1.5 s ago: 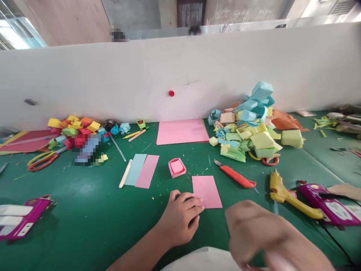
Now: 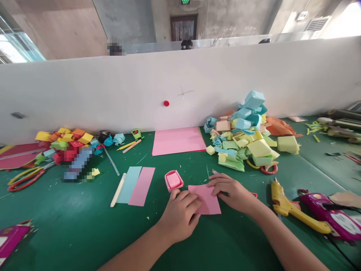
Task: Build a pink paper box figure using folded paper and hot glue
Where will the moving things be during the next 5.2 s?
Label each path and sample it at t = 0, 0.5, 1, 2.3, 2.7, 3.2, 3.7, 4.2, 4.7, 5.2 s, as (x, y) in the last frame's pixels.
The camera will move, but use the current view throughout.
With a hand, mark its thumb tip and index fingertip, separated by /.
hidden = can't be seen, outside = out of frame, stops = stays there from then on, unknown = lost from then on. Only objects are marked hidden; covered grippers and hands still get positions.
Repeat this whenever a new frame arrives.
small pink paper sheet: (205, 199) (205, 204) (205, 205) (198, 193) (199, 190) (198, 192) stops
left hand: (200, 211)/(204, 203) (202, 221)/(206, 202) (205, 224)/(206, 203) (190, 201)/(199, 191) (187, 198)/(197, 193) (190, 202)/(197, 196) (190, 201)/(198, 197) (199, 218)/(196, 198) (201, 225)/(195, 198) (202, 226)/(198, 201)
right hand: (218, 191)/(213, 199) (213, 193)/(210, 200) (214, 193)/(209, 200) (212, 193)/(210, 194) (211, 189)/(204, 184) (211, 192)/(201, 190) (210, 192)/(201, 193) (210, 191)/(204, 192) (203, 222)/(200, 197) (213, 219)/(208, 196)

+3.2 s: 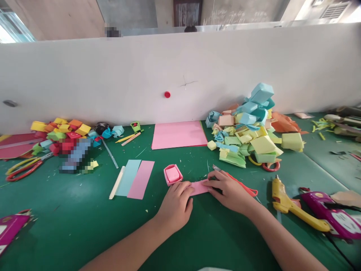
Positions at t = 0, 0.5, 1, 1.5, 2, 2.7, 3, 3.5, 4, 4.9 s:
small pink paper sheet: (197, 187) (197, 188) (197, 188) (199, 187) (200, 188) (200, 197) (199, 195) (201, 200) (206, 218) (201, 195)
left hand: (189, 197)/(197, 191) (190, 196)/(198, 192) (198, 212)/(195, 193) (199, 219)/(194, 193) (200, 220)/(197, 196) (192, 204)/(198, 202) (191, 199)/(197, 197) (195, 213)/(204, 211) (195, 211)/(202, 206) (198, 210)/(205, 210)
right hand: (210, 187)/(200, 185) (209, 188)/(201, 188) (209, 187)/(204, 188) (201, 216)/(199, 192) (211, 214)/(207, 191) (210, 200)/(207, 197) (208, 194)/(203, 195) (212, 190)/(207, 193) (212, 201)/(209, 204) (212, 190)/(208, 195)

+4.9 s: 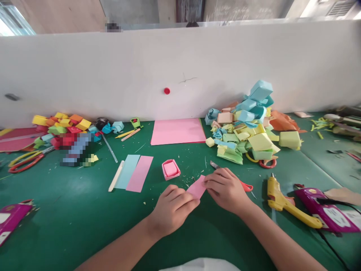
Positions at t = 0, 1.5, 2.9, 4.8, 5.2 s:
small pink paper sheet: (196, 189) (196, 186) (193, 185) (194, 198) (194, 198)
yellow hot glue gun: (281, 201) (281, 201) (281, 201) (265, 220) (227, 215)
left hand: (193, 202)/(199, 202) (187, 190)/(194, 187) (199, 216)/(196, 187) (184, 199)/(191, 198) (187, 203)/(193, 199)
right hand: (208, 184)/(204, 189) (203, 183)/(203, 187) (200, 210)/(193, 182) (257, 224)/(253, 218) (225, 219)/(227, 228)

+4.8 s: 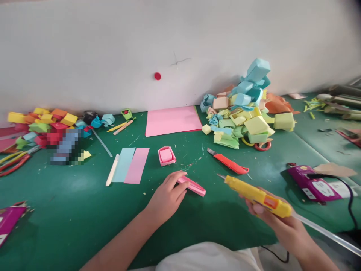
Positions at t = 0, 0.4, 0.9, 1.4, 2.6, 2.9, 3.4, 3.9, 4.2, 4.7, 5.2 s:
small pink paper sheet: (192, 185) (192, 185) (191, 184) (192, 184) (192, 181) (193, 180) (194, 179) (195, 176) stops
yellow hot glue gun: (259, 198) (224, 198) (217, 193) (217, 191) (219, 189) (219, 188) (225, 187) (223, 183) (223, 180) (224, 181) (228, 181)
left hand: (183, 187)/(189, 185) (186, 190)/(191, 186) (182, 190)/(190, 187) (182, 190)/(191, 186) (183, 189)/(191, 182) (183, 189)/(191, 180) (185, 186)/(193, 179) (185, 186)/(194, 176) (184, 186)/(194, 174) (185, 186)/(195, 172) (185, 186)/(193, 175)
right hand: (252, 202)/(248, 197) (222, 201)/(225, 209) (216, 197)/(224, 206) (216, 195)/(227, 206) (218, 195)/(226, 206) (218, 193)/(229, 206) (222, 190)/(224, 201) (219, 186)/(221, 196) (218, 183)/(220, 196) (219, 183)/(218, 194) (223, 181)/(219, 190)

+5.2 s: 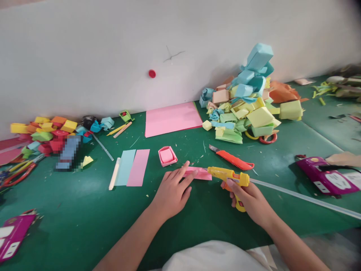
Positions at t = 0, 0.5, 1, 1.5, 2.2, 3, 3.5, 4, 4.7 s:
yellow hot glue gun: (232, 179) (234, 180) (233, 179) (234, 179) (239, 177) stops
left hand: (188, 186)/(196, 174) (189, 186)/(197, 171) (192, 184)/(194, 166) (193, 179)/(200, 174) (194, 185)/(203, 173) (194, 185)/(201, 173) (194, 184)/(201, 173) (192, 180)/(199, 167) (192, 176)/(195, 179)
right hand: (227, 179)/(223, 188) (228, 180)/(223, 189) (227, 179)/(223, 188) (229, 178)/(224, 187) (235, 176)/(227, 183) stops

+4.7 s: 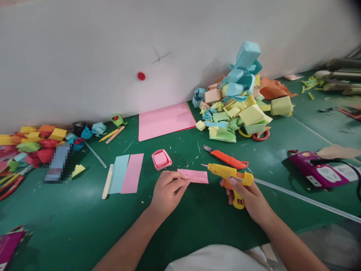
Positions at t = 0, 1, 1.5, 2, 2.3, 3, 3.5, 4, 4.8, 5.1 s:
small pink paper sheet: (193, 176) (191, 176) (191, 176) (191, 176) (192, 176) (192, 175) (191, 175) (192, 175) (188, 172) (184, 176)
yellow hot glue gun: (234, 177) (231, 177) (231, 177) (232, 178) (243, 172) stops
left hand: (187, 180)/(190, 183) (178, 226)/(155, 201) unknown
right hand: (229, 178)/(223, 185) (227, 178)/(221, 186) (227, 178)/(221, 185) (228, 180)/(222, 186) (241, 170)/(231, 178) stops

